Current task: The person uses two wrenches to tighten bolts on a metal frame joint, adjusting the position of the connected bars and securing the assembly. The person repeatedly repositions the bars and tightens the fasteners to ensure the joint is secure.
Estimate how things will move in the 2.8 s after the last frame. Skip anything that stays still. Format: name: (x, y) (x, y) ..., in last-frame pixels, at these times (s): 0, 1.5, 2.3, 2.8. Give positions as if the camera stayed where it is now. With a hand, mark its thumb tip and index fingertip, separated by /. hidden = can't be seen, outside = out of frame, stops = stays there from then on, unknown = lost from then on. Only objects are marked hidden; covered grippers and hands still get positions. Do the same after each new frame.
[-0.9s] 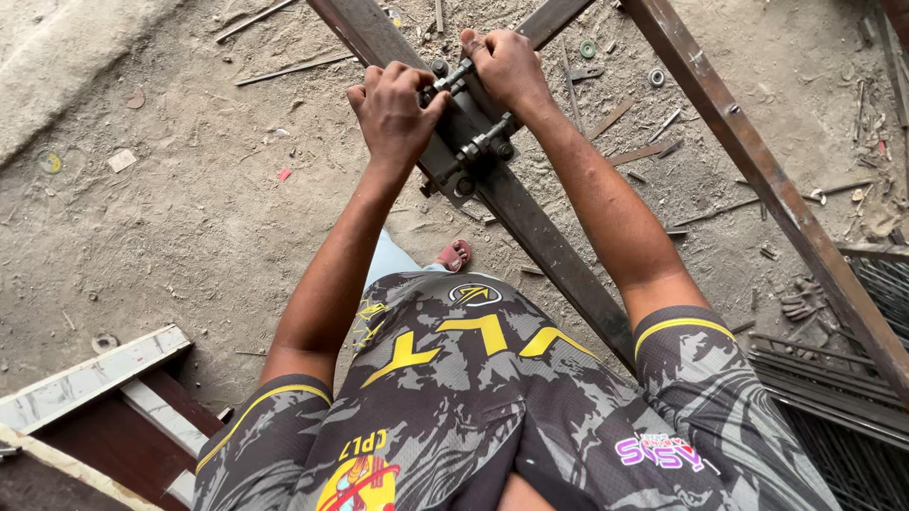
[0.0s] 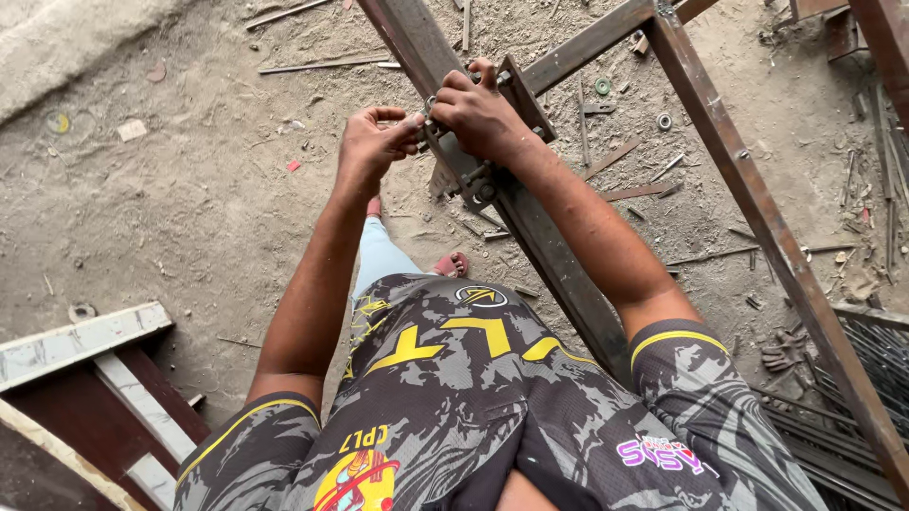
left hand: (417, 119)/(404, 117) (420, 121)/(403, 104) (421, 127)/(411, 100) (421, 126)/(411, 97)
right hand: (446, 115)/(441, 122) (457, 129)/(438, 130) (476, 135)/(441, 129) (462, 132)/(423, 119)

